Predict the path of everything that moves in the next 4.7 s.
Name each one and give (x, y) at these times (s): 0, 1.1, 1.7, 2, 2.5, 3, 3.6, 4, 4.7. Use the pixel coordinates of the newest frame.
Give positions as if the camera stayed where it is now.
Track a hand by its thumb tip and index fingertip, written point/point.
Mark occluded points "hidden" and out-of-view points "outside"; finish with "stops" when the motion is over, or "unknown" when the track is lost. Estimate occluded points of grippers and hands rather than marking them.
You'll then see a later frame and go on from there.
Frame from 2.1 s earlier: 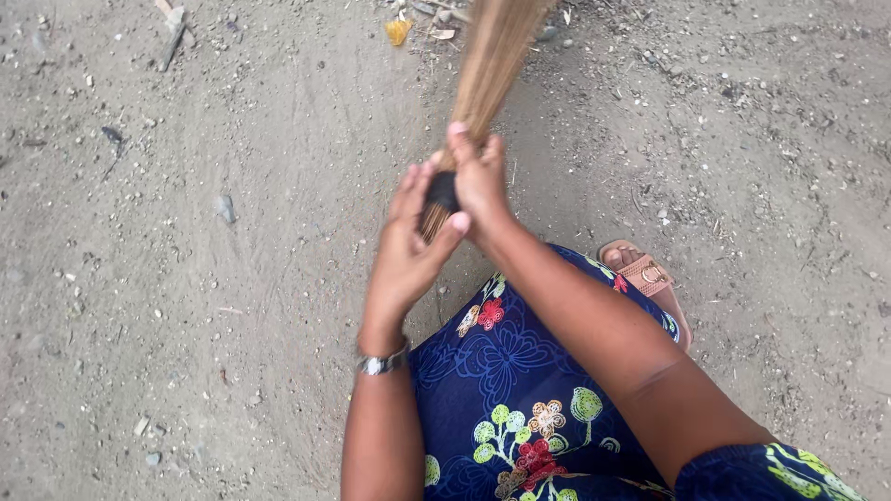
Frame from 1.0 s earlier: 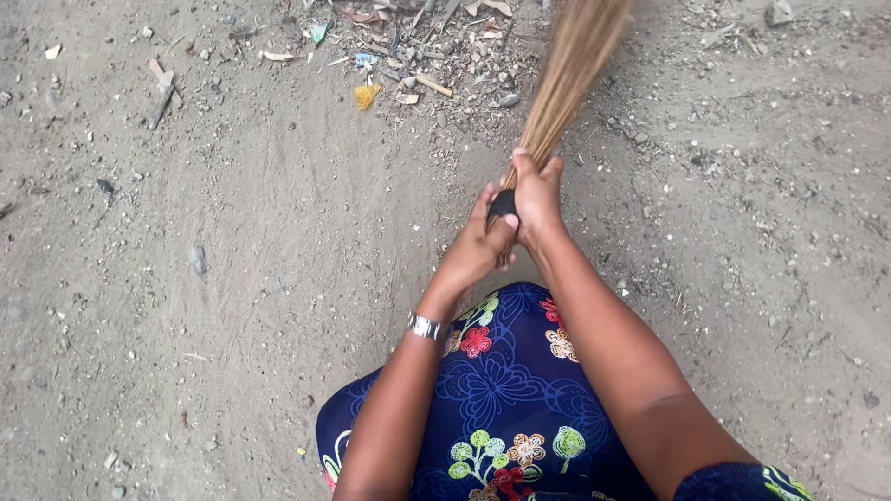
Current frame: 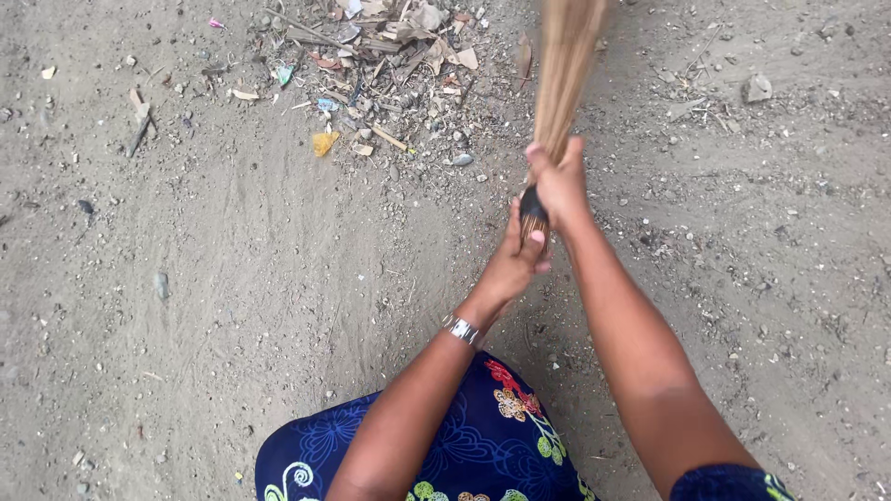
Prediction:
brown stick broom with black band: (557, 104) (617, 70) (524, 116) (503, 141) (622, 209) (408, 206) (325, 188) (377, 163) (279, 213)
left hand: (539, 231)/(512, 199) (537, 223)/(551, 241) (459, 248)/(469, 263) (445, 258)/(460, 271) (393, 265)/(409, 279) (369, 253)/(390, 240) (318, 252)/(316, 215) (326, 258)/(333, 220) (290, 279)/(278, 241)
right hand: (529, 151)/(545, 146) (593, 109)/(614, 97) (515, 158)/(532, 144) (504, 189)/(521, 173) (585, 244)/(608, 238) (398, 229)/(417, 224) (320, 195)/(336, 197) (357, 175)/(375, 176) (277, 226)/(292, 229)

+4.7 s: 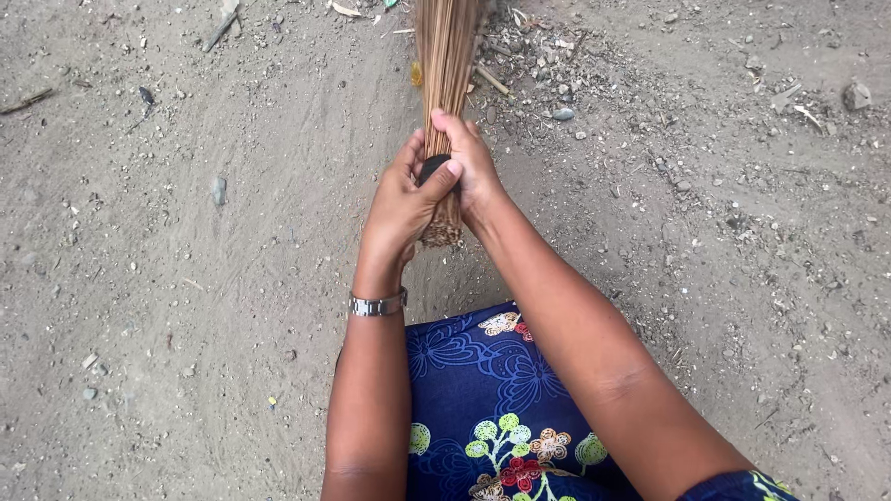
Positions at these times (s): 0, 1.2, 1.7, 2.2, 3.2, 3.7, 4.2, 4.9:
brown stick broom with black band: (444, 97) (427, 122) (384, 162) (423, 200) (376, 137) (419, 127) (432, 107) (504, 55)
left hand: (453, 165)/(424, 133) (459, 175)/(403, 125) (410, 202)/(367, 165) (353, 237)/(361, 201) (391, 184)/(353, 149) (382, 171)/(395, 158) (419, 171)/(403, 138) (463, 159)/(442, 119)
right hand: (438, 112)/(440, 124) (429, 105)/(422, 118) (385, 194)/(376, 201) (367, 236)/(357, 235) (367, 150)/(373, 140) (396, 149)/(405, 148) (419, 118)/(430, 113) (485, 62)/(491, 67)

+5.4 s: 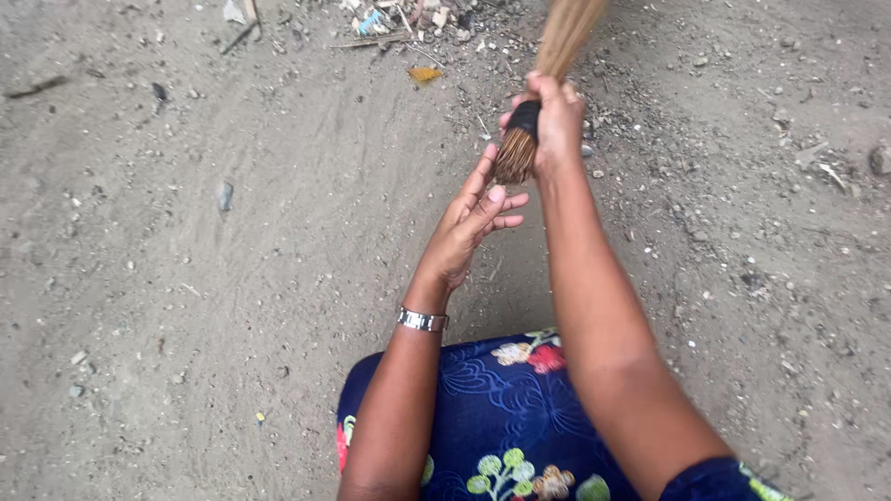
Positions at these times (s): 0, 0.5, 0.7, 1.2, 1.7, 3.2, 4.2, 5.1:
brown stick broom with black band: (551, 67) (558, 94) (527, 112) (432, 148) (420, 199) (428, 207) (425, 125) (503, 91)
left hand: (497, 189)/(493, 151) (491, 183)/(496, 163) (491, 186)/(500, 169) (411, 250)/(370, 184) (323, 292)/(321, 247) (316, 302)/(311, 264) (423, 198)/(420, 190) (541, 180)/(548, 155)
right hand: (535, 80)/(534, 84) (543, 107)/(540, 114) (516, 124)/(512, 131) (415, 172)/(415, 177) (365, 218)/(364, 226) (371, 229)/(367, 239) (419, 203)/(425, 199) (544, 174)/(553, 151)

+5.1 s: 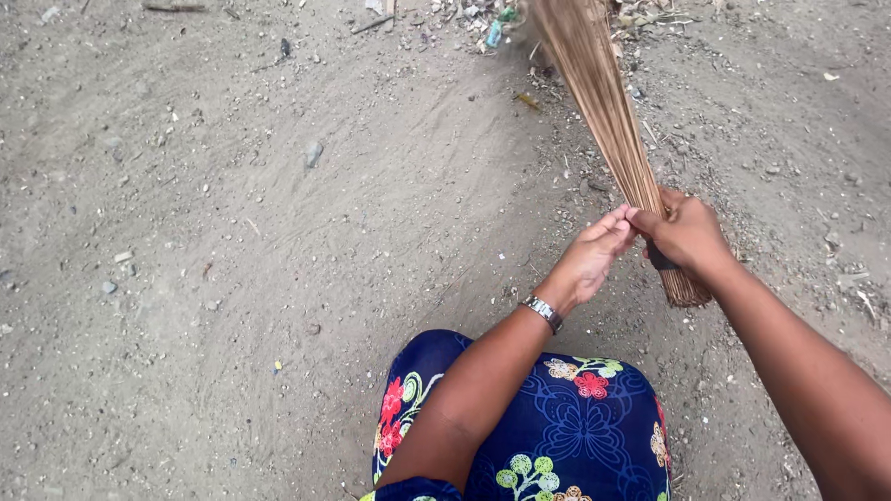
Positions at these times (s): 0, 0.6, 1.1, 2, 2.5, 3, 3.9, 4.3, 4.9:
brown stick broom with black band: (620, 139) (490, 160) (482, 153) (389, 132) (285, 155) (395, 132) (509, 152) (438, 135) (484, 138)
left hand: (625, 225)/(632, 207) (521, 212)/(505, 202) (498, 190)/(503, 188) (406, 165)/(411, 169) (314, 173)/(325, 175) (453, 170)/(463, 173) (540, 202)/(548, 204) (497, 192)/(498, 187) (525, 193)/(539, 190)
right hand: (635, 220)/(644, 203) (527, 225)/(522, 211) (492, 220)/(489, 214) (413, 193)/(416, 187) (342, 184)/(342, 189) (460, 182)/(456, 181) (534, 190)/(532, 188) (479, 190)/(484, 162) (548, 181)/(543, 169)

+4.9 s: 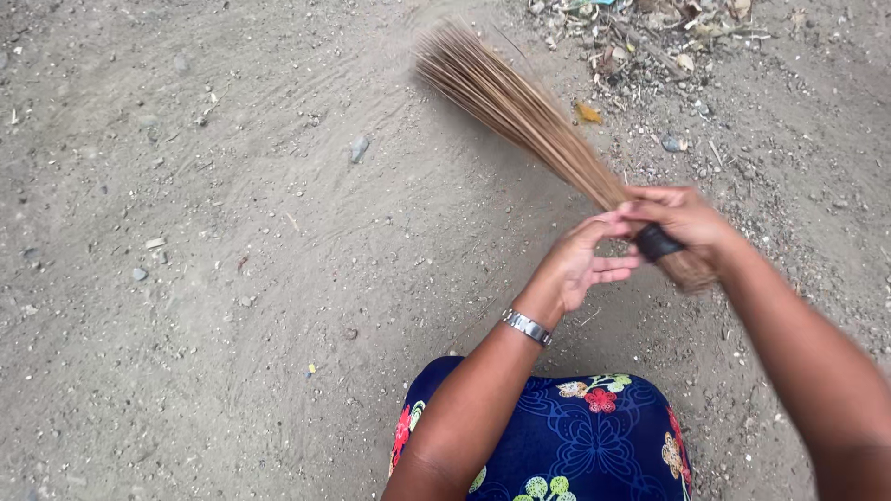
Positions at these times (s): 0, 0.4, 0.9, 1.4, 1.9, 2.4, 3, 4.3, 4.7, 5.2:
brown stick broom with black band: (560, 150) (669, 156) (729, 188) (783, 210) (835, 197) (709, 152) (594, 148) (237, 181) (199, 200) (297, 60)
left hand: (609, 218)/(616, 212) (622, 228)/(620, 225) (684, 248)/(691, 255) (701, 264)/(709, 265) (701, 266)/(714, 269) (660, 239)/(675, 235) (623, 214)/(575, 185) (295, 280)/(262, 245) (301, 279)/(260, 261) (324, 155)/(318, 145)
right hand: (630, 205)/(620, 189) (706, 208)/(696, 186) (775, 246)/(768, 225) (817, 263)/(805, 236) (844, 228)/(841, 201) (719, 171)/(713, 160) (635, 158)/(595, 182) (277, 274)/(278, 237) (278, 271)/(266, 248) (310, 142)/(309, 130)

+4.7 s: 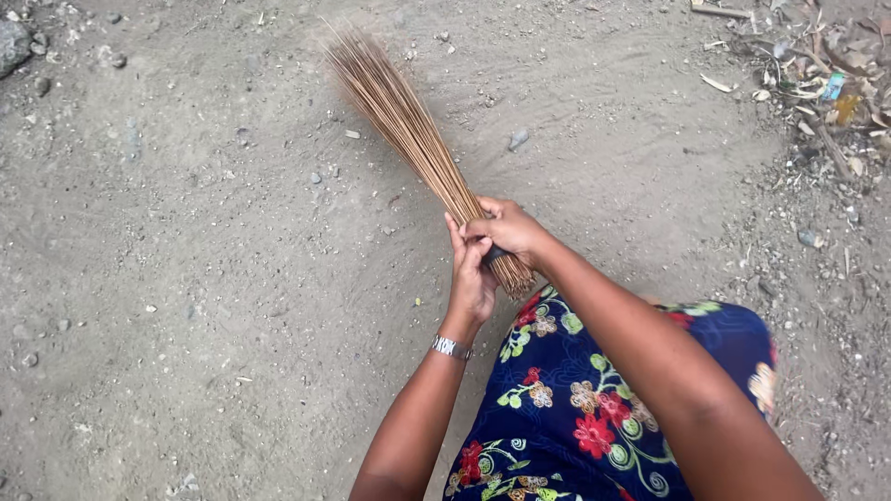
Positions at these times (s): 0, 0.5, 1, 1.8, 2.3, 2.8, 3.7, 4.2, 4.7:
brown stick broom with black band: (432, 160) (525, 70) (583, 47) (647, 73) outside outside outside outside outside
left hand: (484, 244)/(447, 217) (515, 152)/(507, 139) (564, 131)/(547, 115) (680, 161)/(647, 125) (755, 85)/(691, 56) outside outside outside outside
right hand: (466, 231)/(455, 210) (507, 137)/(507, 126) (554, 101)/(556, 96) (660, 129)/(659, 127) (681, 79)/(684, 77) outside outside outside outside

